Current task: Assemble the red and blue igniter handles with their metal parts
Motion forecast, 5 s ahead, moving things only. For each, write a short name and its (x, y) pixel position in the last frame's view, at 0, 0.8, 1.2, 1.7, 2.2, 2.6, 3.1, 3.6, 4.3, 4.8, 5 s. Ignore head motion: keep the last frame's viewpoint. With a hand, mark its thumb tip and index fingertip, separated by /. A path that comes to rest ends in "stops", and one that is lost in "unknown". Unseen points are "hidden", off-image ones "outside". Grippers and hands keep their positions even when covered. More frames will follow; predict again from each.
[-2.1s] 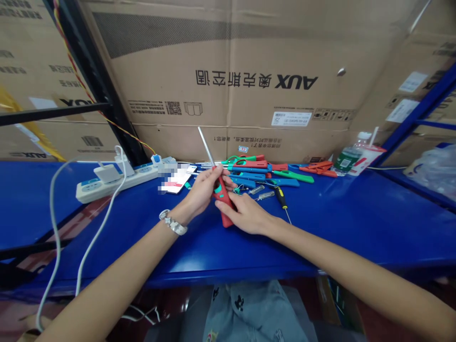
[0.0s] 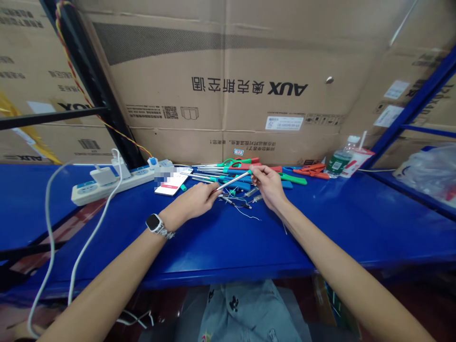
red igniter with metal tube: (222, 186) (231, 188) (236, 179) (237, 179) (238, 179) (238, 181) (246, 174) (220, 215) (217, 215) (240, 211) (238, 212)
black and yellow screwdriver: (285, 229) (285, 229) (285, 229) (285, 229) (285, 229) (285, 229) (285, 229) (285, 229) (285, 229) (276, 197) (275, 196)
left hand: (221, 192)/(215, 200) (223, 199)/(230, 173) (225, 190)/(221, 188) (222, 193)/(215, 199) (221, 193)/(219, 199) (232, 194)/(223, 204) (210, 178)/(203, 195) (227, 191)/(208, 207) (229, 198)/(222, 203) (250, 220)/(245, 206) (246, 222)/(246, 206)
right hand: (251, 167)/(252, 171) (216, 191)/(228, 192) (241, 168)/(243, 173) (244, 168)/(245, 175) (241, 169)/(243, 174) (238, 170)/(236, 180) (241, 172)/(236, 174) (231, 217)/(228, 208) (230, 218)/(222, 209) (271, 196)/(276, 188) (273, 199)/(275, 185)

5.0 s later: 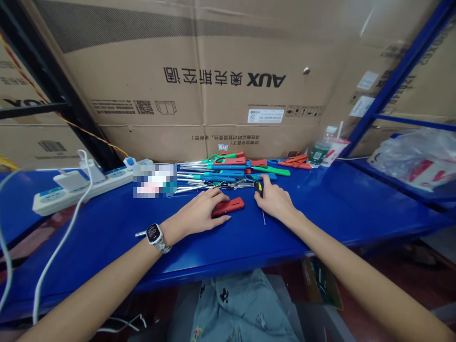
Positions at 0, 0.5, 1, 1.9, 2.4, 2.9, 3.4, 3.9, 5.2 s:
red igniter with metal tube: (222, 208) (213, 208) (213, 211) (197, 214) (190, 214) (190, 214) (190, 214) (210, 206) (208, 204)
black and yellow screwdriver: (259, 190) (217, 187) (211, 172) (205, 169) (227, 161) (221, 165) (207, 166) (224, 160) (218, 164)
left hand: (230, 218)/(230, 202) (217, 212)/(224, 209) (216, 215)/(216, 214) (205, 217)/(206, 213) (213, 194)/(210, 189) (204, 191)/(204, 194) (205, 193)/(206, 196) (228, 210)/(223, 201) (223, 205)/(219, 201)
right hand: (257, 193)/(260, 179) (223, 193)/(216, 181) (220, 177)/(224, 169) (211, 170)/(221, 167) (226, 159)/(236, 161) (221, 163)/(233, 164) (212, 169)/(227, 163) (225, 163)/(233, 155) (221, 166)/(232, 162)

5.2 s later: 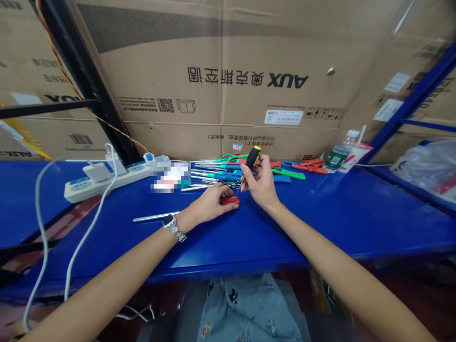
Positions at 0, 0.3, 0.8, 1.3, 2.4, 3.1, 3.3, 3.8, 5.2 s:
black and yellow screwdriver: (251, 161) (257, 158) (262, 157) (254, 162) (255, 163) (255, 161) (255, 162) (251, 162) (241, 165)
left hand: (239, 204)/(234, 199) (236, 196)/(235, 198) (234, 191)/(236, 195) (232, 195)/(232, 197) (230, 195)/(225, 199) (229, 194)/(227, 200) (230, 194)/(225, 200) (239, 203)/(236, 197) (239, 204)/(234, 203)
right hand: (242, 165)/(251, 162) (246, 160)/(257, 161) (251, 159)/(261, 160) (241, 167)/(252, 164) (242, 167)/(252, 164) (244, 165)/(253, 162) (241, 167)/(252, 165) (240, 167)/(248, 168) (226, 176)/(236, 174)

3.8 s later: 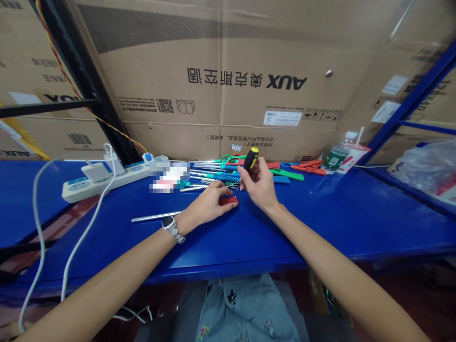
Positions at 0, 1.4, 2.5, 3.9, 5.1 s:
black and yellow screwdriver: (249, 162) (240, 165) (244, 168) (240, 170) (246, 169)
right hand: (238, 168)/(246, 168) (225, 176)/(234, 175) (227, 176)/(238, 171) (228, 182)/(240, 177) (230, 176)/(239, 170)

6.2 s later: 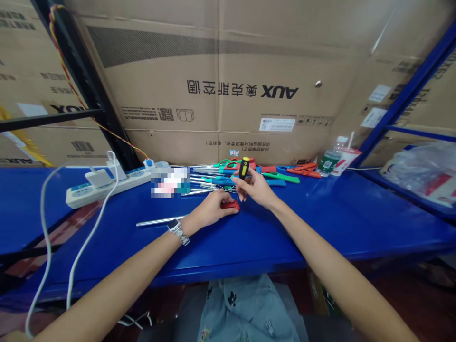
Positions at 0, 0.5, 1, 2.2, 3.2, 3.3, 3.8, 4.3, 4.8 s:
black and yellow screwdriver: (244, 172) (242, 173) (240, 174) (259, 202) hidden hidden hidden hidden hidden
left hand: (238, 210)/(234, 208) (239, 210)/(234, 208) (239, 211)/(236, 208) (244, 212)/(239, 199) (211, 210)/(222, 203) (210, 210)/(223, 202) (212, 209)/(221, 206) (218, 200)/(226, 197) (223, 200)/(227, 199)
right hand: (232, 178)/(234, 174) (227, 179)/(237, 177) (226, 183)/(239, 181) (257, 206)/(261, 206) (237, 210)/(235, 204) (236, 211)/(234, 205) (237, 210)/(232, 204) (237, 204)/(235, 200) (240, 205)/(237, 202)

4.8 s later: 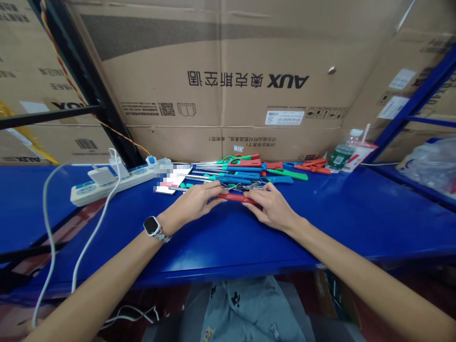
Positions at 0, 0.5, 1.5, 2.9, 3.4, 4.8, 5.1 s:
red igniter with metal tube: (225, 197) (225, 199) (229, 204) (249, 160) (236, 158) stops
left hand: (227, 199)/(231, 198) (230, 203)/(233, 201) (233, 205)/(231, 206) (246, 157)/(250, 156) (299, 165)/(299, 160) (294, 169)/(301, 160) (294, 168)/(298, 162)
right hand: (245, 204)/(242, 201) (241, 205)/(237, 199) (241, 207)/(242, 206) (274, 162)/(264, 156) (318, 172)/(314, 160) (310, 172)/(307, 159) (307, 174)/(307, 162)

